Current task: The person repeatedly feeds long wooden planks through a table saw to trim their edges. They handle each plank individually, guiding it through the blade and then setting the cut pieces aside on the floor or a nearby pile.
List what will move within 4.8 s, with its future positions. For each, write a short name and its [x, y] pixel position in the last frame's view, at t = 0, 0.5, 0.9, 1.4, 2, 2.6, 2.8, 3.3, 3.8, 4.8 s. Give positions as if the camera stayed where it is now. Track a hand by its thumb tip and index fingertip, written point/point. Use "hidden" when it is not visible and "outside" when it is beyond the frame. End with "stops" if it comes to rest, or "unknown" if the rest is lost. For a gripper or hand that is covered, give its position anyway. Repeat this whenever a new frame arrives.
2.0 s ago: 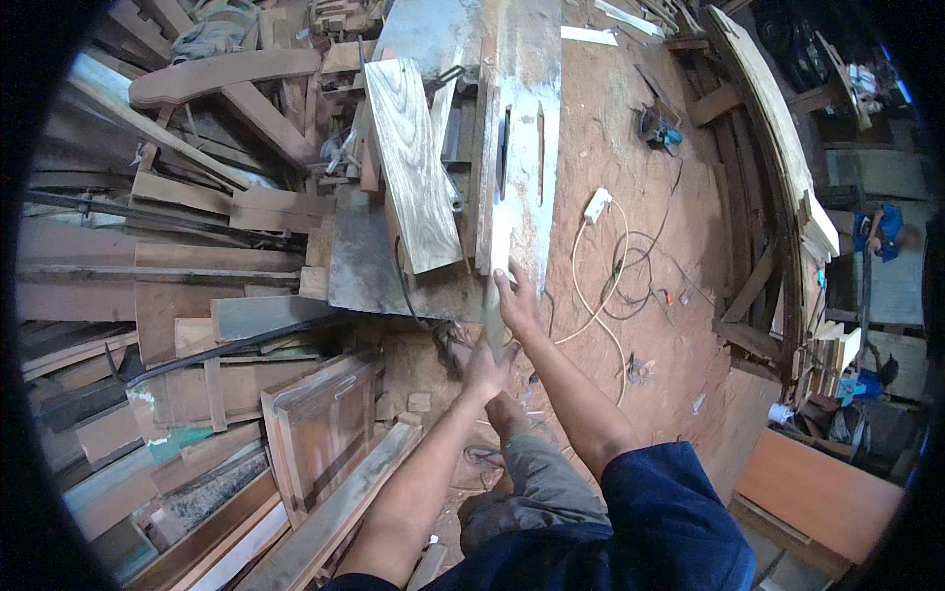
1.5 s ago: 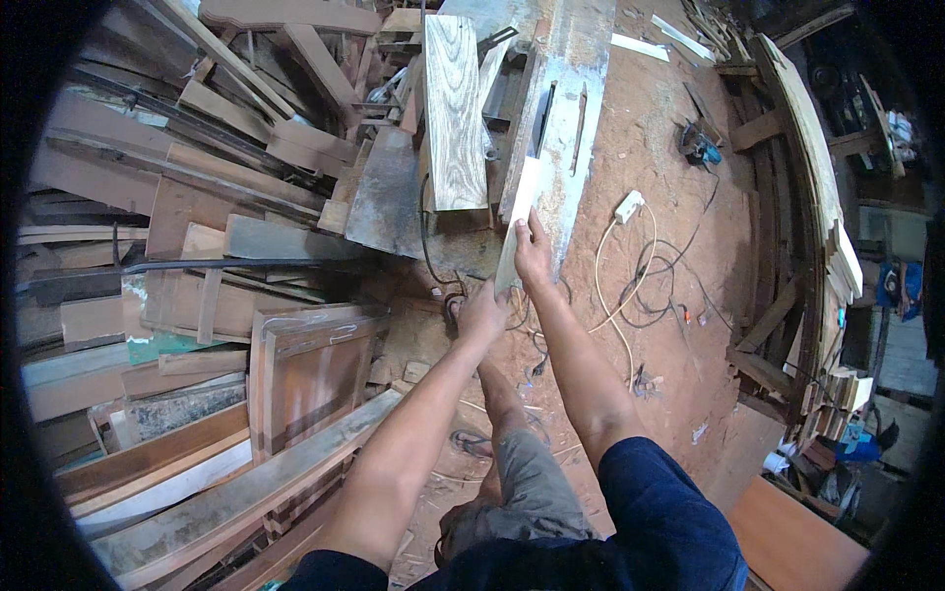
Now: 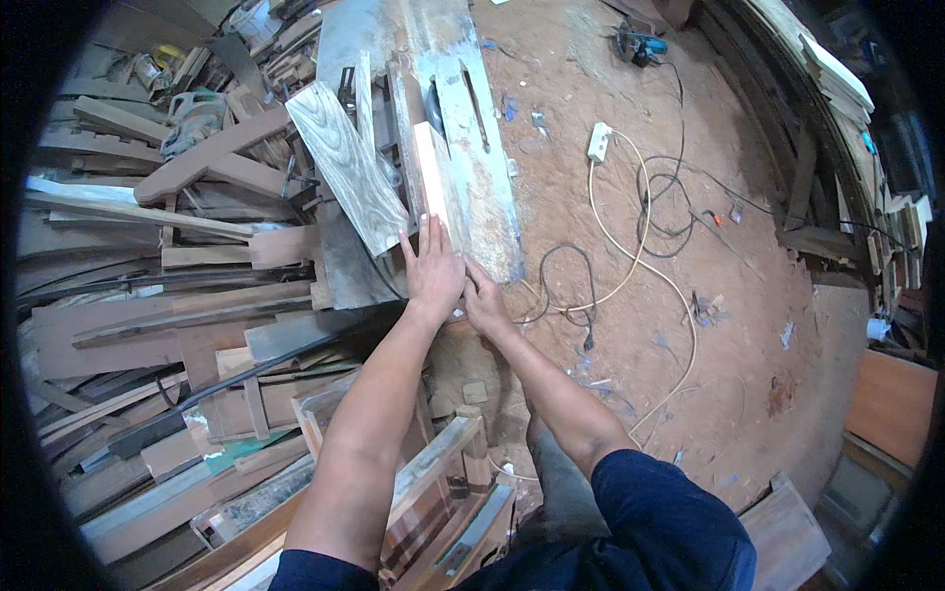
short pale wooden plank: [437, 189] [433, 179] [430, 170] [429, 161] [426, 148] [422, 138] [424, 133] [420, 133] [423, 131] [413, 131]
wide plank with dark wavy grain: [347, 167] [347, 167] [347, 167] [347, 167] [347, 167] [347, 167] [347, 167] [338, 168] [399, 294] [481, 166]
long narrow wooden stick: [365, 118] [365, 118] [365, 118] [365, 118] [365, 118] [365, 118] [365, 118] [365, 118] [365, 118] [356, 159]
left hand: [455, 257]/[438, 224] [446, 214]/[429, 185] [442, 204]/[425, 176] [441, 193]/[425, 166] [441, 180]/[423, 154] [437, 166]/[420, 142] [439, 162]/[423, 137] [431, 155]/[414, 131] [432, 151]/[416, 128] [424, 150]/[409, 127]
right hand: [463, 282]/[463, 259] [450, 268]/[457, 250] [448, 259]/[454, 241] [447, 245]/[453, 231] [445, 234]/[450, 219] [441, 219]/[448, 204] [441, 214]/[448, 199] [359, 251]/[375, 217] [424, 382]/[436, 326] [373, 302]/[371, 280]

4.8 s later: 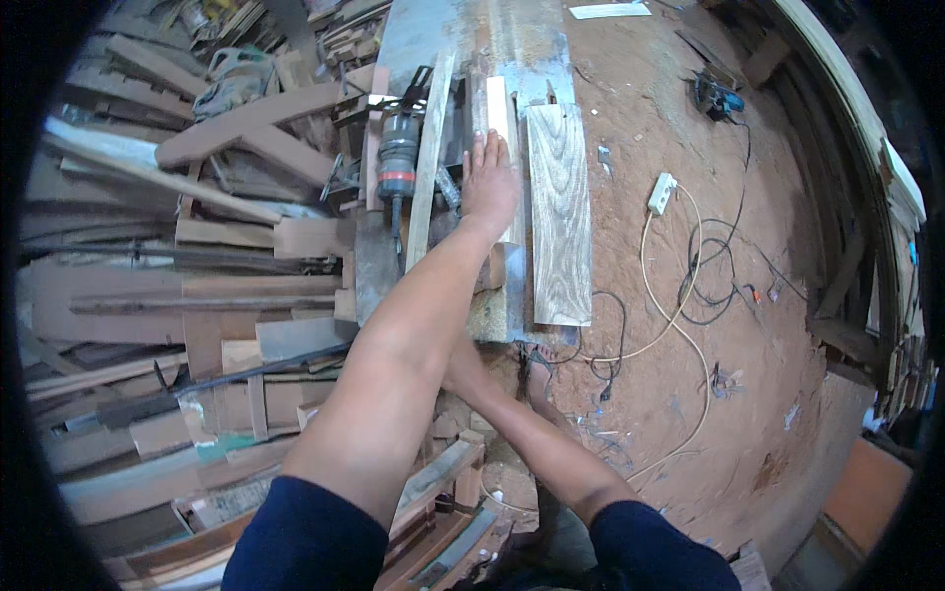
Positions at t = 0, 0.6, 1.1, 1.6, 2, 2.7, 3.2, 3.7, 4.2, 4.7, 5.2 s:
short pale wooden plank: [502, 145] [508, 134] [507, 133] [505, 125] [506, 118] [512, 125] [517, 113] [518, 103] [517, 82] [496, 56] [484, 10]
long narrow wooden stick: [428, 160] [489, 347] [588, 403] [564, 374] [566, 385] [562, 377] [565, 355] [571, 336] [571, 312] [570, 269] [546, 209]
left hand: [511, 171]/[498, 139] [517, 163]/[506, 130] [517, 150]/[507, 120] [517, 146]/[506, 115] [518, 149]/[505, 118] [572, 350]/[564, 341] [575, 332]/[563, 323] [579, 316]/[569, 315] [579, 290]/[567, 288] [581, 250]/[553, 242] [556, 182]/[538, 183]
right hand: [420, 336]/[422, 309] [495, 455]/[509, 417] [570, 512]/[578, 476] [559, 497]/[567, 462] [560, 491]/[569, 452] [573, 467]/[583, 421] [580, 448]/[587, 405] [588, 435]/[592, 392] [588, 412]/[590, 369] [590, 372]/[584, 337] [556, 290]/[556, 266]

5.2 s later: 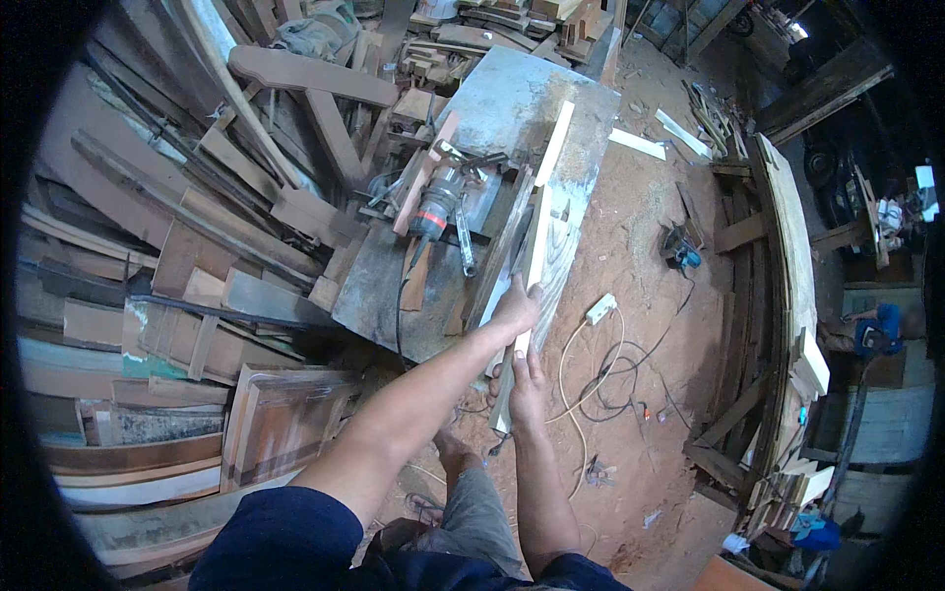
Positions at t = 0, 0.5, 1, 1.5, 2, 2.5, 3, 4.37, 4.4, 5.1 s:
short pale wooden plank: [555, 143] [554, 128] [580, 139] [573, 381] [474, 362] [495, 309] [497, 294] [493, 308] [495, 308] [500, 290]
long narrow wooden stick: [527, 301] [465, 271] [450, 246] [435, 254] stops
left hand: [539, 284]/[521, 276] [461, 304]/[443, 271] [458, 271]/[450, 233] [512, 430]/[519, 349] [463, 385]/[461, 373] [474, 359]/[465, 354] [475, 343]/[450, 316] [460, 372]/[461, 368] [459, 370]/[460, 367] [466, 352]/[465, 349]
right hand: [518, 357]/[519, 340] [576, 177]/[583, 182] [589, 143]/[602, 159] [643, 314]/[624, 348] [471, 369]/[484, 354] [488, 328]/[499, 315] [495, 312]/[504, 301] [469, 370]/[481, 358] [468, 369]/[481, 357] [478, 347]/[485, 339]

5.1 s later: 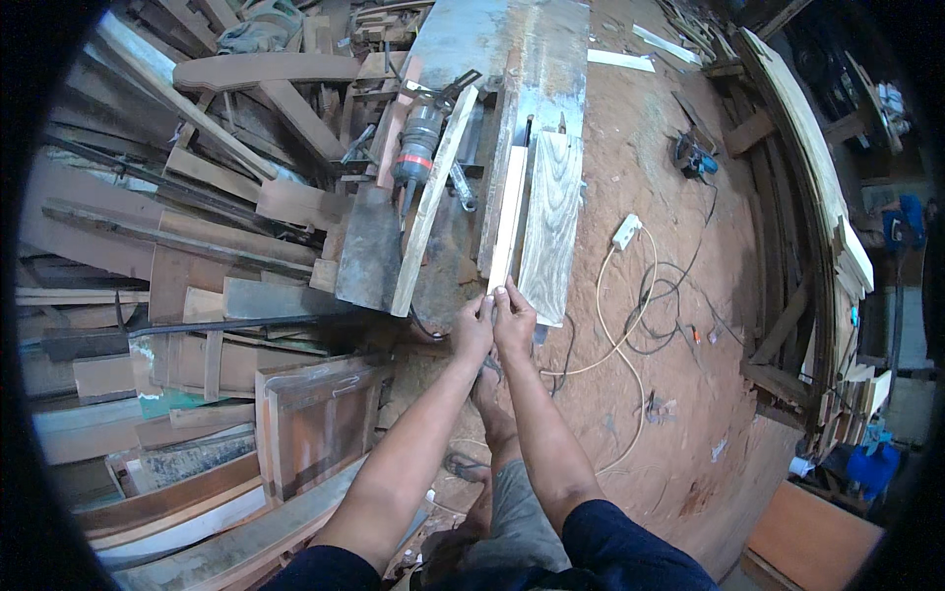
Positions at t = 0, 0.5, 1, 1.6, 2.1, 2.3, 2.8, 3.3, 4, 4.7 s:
short pale wooden plank: [509, 216] [511, 206] [502, 190] [505, 188] [516, 205] [511, 202] [535, 179] stops
long narrow wooden stick: [431, 198] [431, 198] [431, 198] [471, 224] [513, 448] [505, 427] [495, 395] [525, 403] [511, 396] [529, 377]
left hand: [489, 298]/[488, 296] [491, 285]/[471, 270] [480, 276]/[475, 270] [496, 294]/[462, 278] [496, 269]/[479, 269] [491, 266]/[474, 269] unknown
right hand: [501, 289]/[507, 279] [504, 278]/[512, 267] [503, 247]/[516, 233] [460, 272]/[476, 260] [498, 521]/[518, 489] [490, 497]/[511, 465] [485, 480]/[508, 452] [504, 455]/[517, 427] [493, 432]/[510, 403] [515, 431]/[531, 402]

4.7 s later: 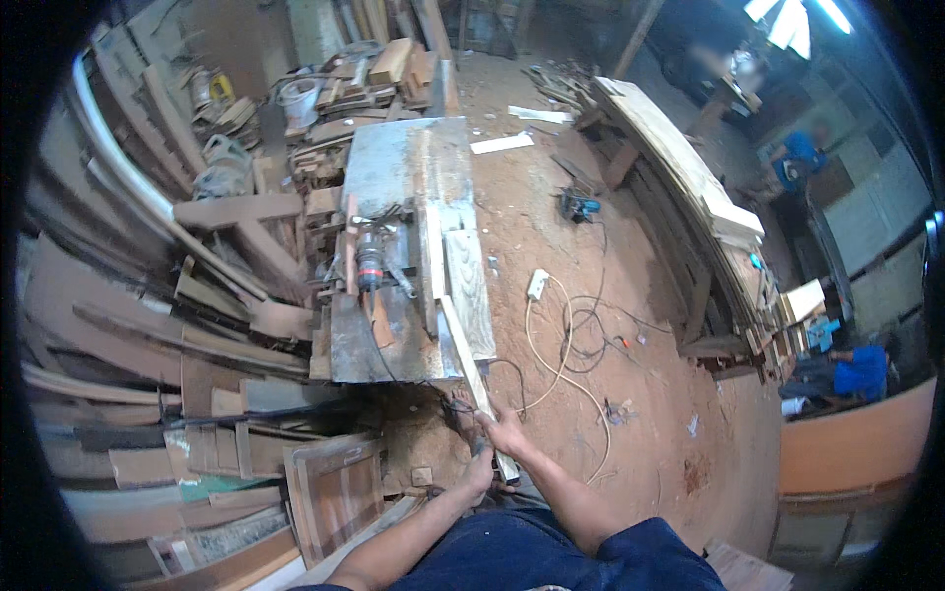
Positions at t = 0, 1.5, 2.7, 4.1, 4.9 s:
short pale wooden plank: [434, 251] [435, 229] [415, 166] [425, 164] [460, 178]
long narrow wooden stick: [474, 381] [463, 359] [451, 275] [376, 251] [410, 287]
left hand: [488, 442]/[508, 456] [472, 408]/[493, 425] [449, 342]/[471, 355] [386, 317]/[367, 310] [407, 365]/[389, 349]
right hand: [478, 418]/[484, 402] [462, 383]/[470, 368] [444, 285]/[457, 275] [428, 185]/[443, 184] [476, 188]/[483, 189]

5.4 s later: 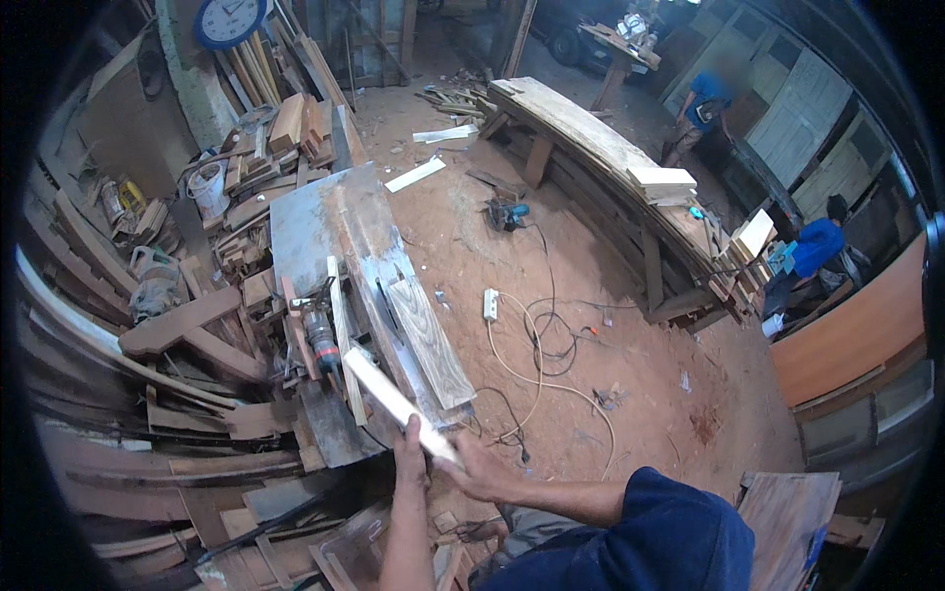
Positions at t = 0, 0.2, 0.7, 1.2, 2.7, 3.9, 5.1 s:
short pale wooden plank: [399, 405] [397, 469] [403, 543] [410, 531] [648, 207] [661, 174] [661, 174]
wide plank with dark wavy grain: [430, 341] [430, 341] [430, 341] [430, 341] [430, 341] [430, 341] [474, 457]
thin pale wood offcut: hidden [424, 473] [463, 307] hidden hidden hidden hidden
left hand: [403, 422]/[414, 418] [408, 485]/[432, 471] [393, 566]/[411, 543] [398, 572]/[414, 539] [397, 511]/[401, 516] [444, 522]/[451, 526] [495, 528]/[491, 521]
right hand: [439, 466]/[447, 441] [449, 505]/[452, 479] [504, 321]/[501, 321] [445, 462]/[446, 456] [659, 200]/[649, 202] [491, 339]/[496, 345] [484, 484]/[462, 496]

